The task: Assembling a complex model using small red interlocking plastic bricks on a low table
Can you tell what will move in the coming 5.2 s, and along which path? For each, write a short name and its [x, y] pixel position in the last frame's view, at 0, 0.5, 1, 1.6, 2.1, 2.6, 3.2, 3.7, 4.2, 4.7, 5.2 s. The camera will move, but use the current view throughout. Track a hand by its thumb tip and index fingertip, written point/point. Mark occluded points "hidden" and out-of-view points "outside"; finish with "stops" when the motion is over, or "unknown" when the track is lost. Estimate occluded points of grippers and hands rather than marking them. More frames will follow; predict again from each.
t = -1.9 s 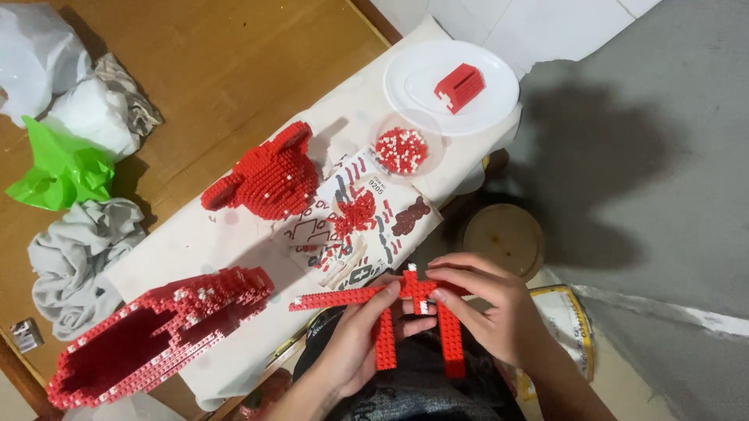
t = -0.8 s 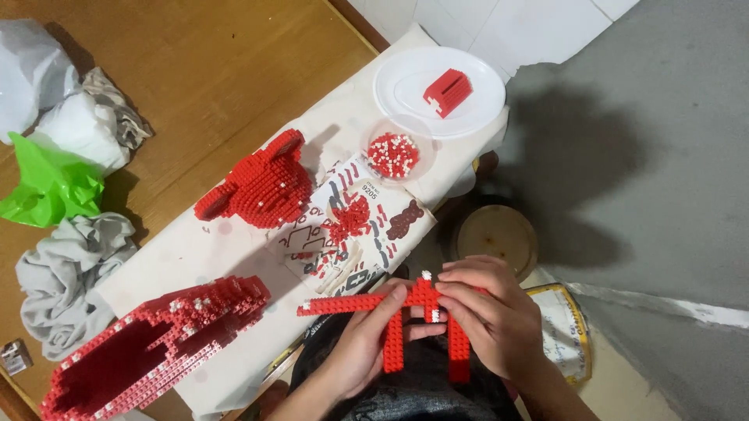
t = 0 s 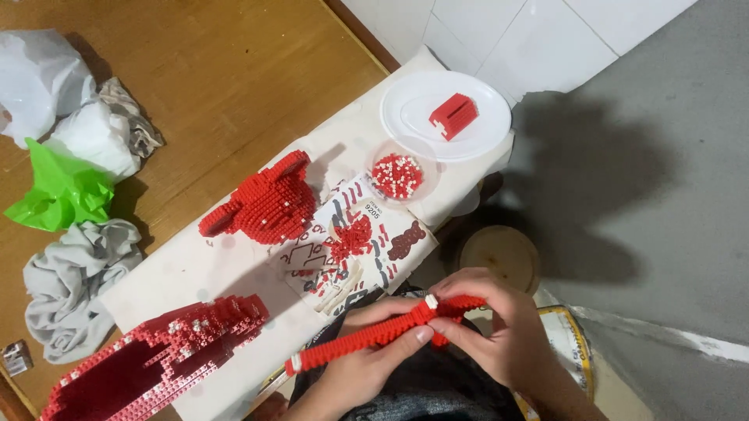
red gun-shaped brick model: [404, 322] [417, 325] [414, 339] [401, 303] [398, 301] [367, 279] [320, 304] [369, 264] [449, 267] [402, 232] [393, 253]
left hand: [427, 331]/[433, 311] [436, 327]/[439, 292] [441, 337]/[444, 302] [410, 315]/[420, 286] [406, 312]/[417, 294] [371, 292]/[369, 276] [316, 314]/[333, 308] [358, 276]/[370, 296] [413, 305]/[405, 275] [334, 262]/[325, 250] [314, 263]/[314, 240]
right hand: [432, 321]/[441, 296] [438, 314]/[442, 278] [438, 328]/[444, 295] [419, 296]/[414, 280] [421, 293]/[416, 283] [464, 273]/[458, 262] [395, 233]/[393, 232] [430, 243]/[384, 271] [479, 262]/[464, 268] [449, 248]/[437, 264] [444, 255]/[413, 278]

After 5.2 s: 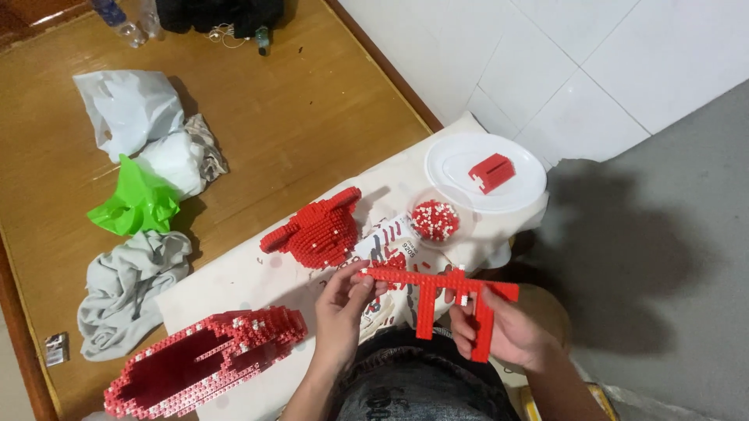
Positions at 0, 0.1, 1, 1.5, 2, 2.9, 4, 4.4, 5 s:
red gun-shaped brick model: [437, 282] [437, 286] [405, 322] [404, 320] [401, 314] [333, 291] [302, 308] stops
left hand: [365, 282]/[366, 262] [367, 283]/[367, 264] [395, 318]/[426, 340] [394, 315]/[419, 344] [389, 312]/[415, 314] [334, 310]/[338, 302] [300, 322]/[298, 315] [292, 326]/[290, 311] [291, 326]/[296, 317]
right hand: [483, 289]/[452, 308] [477, 297]/[448, 311] [436, 324]/[423, 350] [434, 324]/[416, 347] [433, 319]/[398, 335] [431, 291]/[426, 287] [438, 240]/[453, 245] [444, 237]/[449, 239] [439, 241]/[456, 238]

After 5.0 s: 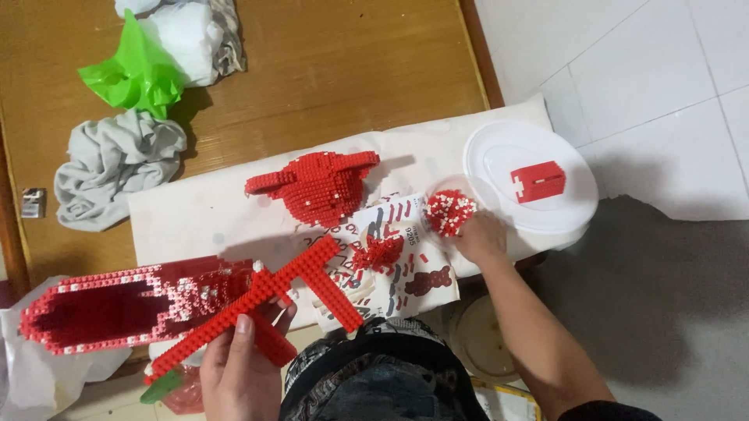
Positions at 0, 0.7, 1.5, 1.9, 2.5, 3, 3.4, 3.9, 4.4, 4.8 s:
red gun-shaped brick model: [256, 296] [296, 291] [406, 343] [375, 373] [373, 382] [392, 378] [399, 391] [401, 399] [402, 392] [404, 382]
tiny white brick: hidden [460, 231] [459, 393] [383, 405] outside [397, 413] [402, 416] outside [407, 415] [410, 407]
left hand: [242, 316]/[253, 300] [284, 316]/[302, 303] [388, 355]/[415, 346] [372, 397]/[379, 362] [375, 403]/[375, 370] [379, 383]/[399, 384] [388, 409]/[412, 382] [392, 419]/[416, 385] [393, 410]/[415, 373] [397, 399]/[413, 375]
right hand: [446, 239]/[465, 241] [463, 233]/[464, 232] [466, 396]/[466, 382] [390, 408]/[389, 396] outside/[379, 420] [405, 414]/[402, 419] [406, 418]/[410, 420] outside [416, 418]/[417, 418] [430, 412]/[418, 411]

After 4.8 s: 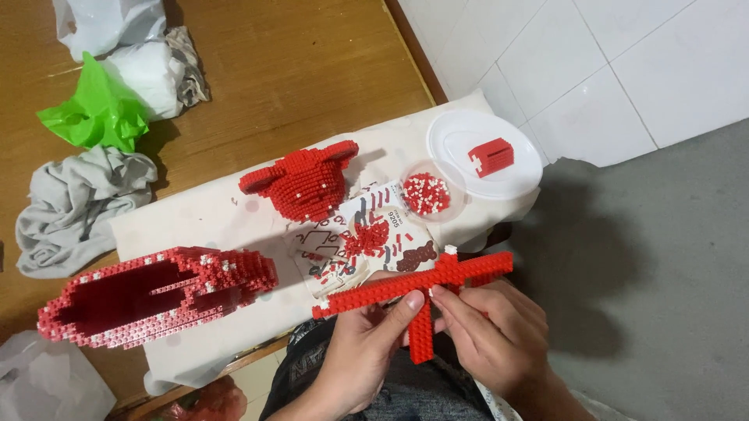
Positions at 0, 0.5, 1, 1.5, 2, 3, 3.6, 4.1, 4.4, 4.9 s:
red gun-shaped brick model: [420, 281] [421, 280] [421, 282] [420, 282] [423, 279] [417, 274] [408, 275] [408, 272] [402, 274] [400, 287]
left hand: [417, 296]/[424, 282] [417, 295]/[422, 284] [418, 298]/[422, 287] [420, 298]/[423, 290] [416, 293]/[431, 285] [411, 287]/[395, 298] [403, 284]/[387, 298] [403, 282]/[395, 292] [397, 293]/[393, 292] [398, 303]/[402, 298]
right hand: [445, 294]/[437, 290] [445, 294]/[438, 289] [446, 299]/[438, 291] [448, 304]/[434, 289] [443, 315]/[430, 286] [477, 277]/[465, 276] [467, 285]/[455, 279] [468, 283]/[456, 277] [465, 282]/[451, 278] [466, 291]/[450, 288]

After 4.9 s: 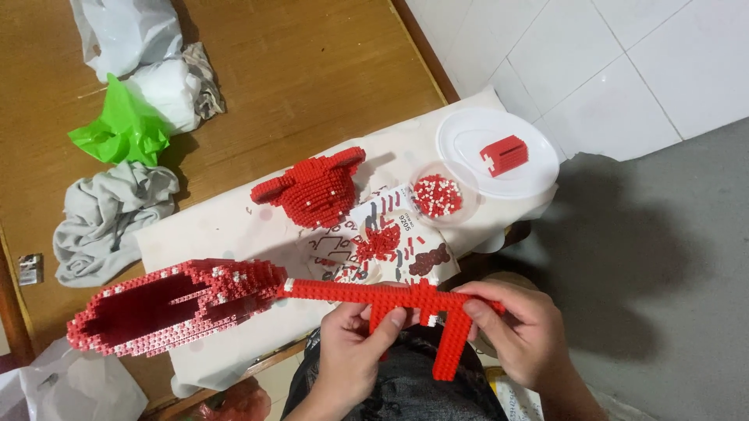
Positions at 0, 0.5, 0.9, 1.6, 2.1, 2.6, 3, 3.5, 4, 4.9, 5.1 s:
red gun-shaped brick model: [400, 297] [399, 292] [395, 292] [395, 295] [401, 286] [420, 283] [432, 268] [445, 264] [412, 275] [347, 284] [345, 296]
left hand: [400, 312]/[404, 307] [394, 318]/[397, 308] [391, 307]/[402, 300] [392, 310]/[400, 310] [386, 294]/[402, 298] [412, 290]/[425, 293] [400, 283]/[413, 274] [393, 295]/[405, 298] [383, 282]/[410, 265] [341, 284]/[355, 282] [338, 296]/[359, 289]
right hand: [466, 302]/[451, 298] [469, 295]/[454, 290] [464, 295]/[449, 291] [462, 302]/[448, 297] [466, 290]/[453, 287] [460, 292]/[431, 301] [456, 290]/[435, 294] [464, 294]/[462, 297] [424, 320]/[418, 281] [451, 213]/[448, 211] [436, 215]/[447, 222]

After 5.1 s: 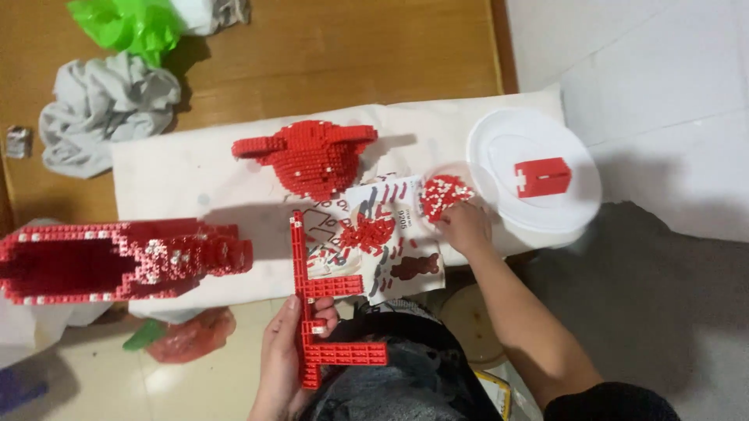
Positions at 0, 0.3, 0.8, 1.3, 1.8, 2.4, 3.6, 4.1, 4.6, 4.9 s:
red gun-shaped brick model: [303, 299] [310, 298] [306, 292] [337, 306] [359, 350] [366, 397] outside outside [388, 390] [397, 364]
tiny white brick: hidden hidden hidden [461, 229] [434, 406] outside outside outside [393, 415] hidden
left hand: [294, 298]/[322, 295] [301, 297]/[328, 292] [297, 293]/[325, 289] [329, 306]/[348, 315] [346, 355]/[362, 354] [357, 398]/[374, 392] outside outside [383, 379]/[393, 395] [393, 349]/[406, 361]
right hand: [441, 221]/[449, 233] [442, 221]/[442, 230] [439, 219]/[449, 231] [459, 233]/[463, 230] [423, 417]/[434, 411] outside outside outside outside [405, 409]/[401, 399]

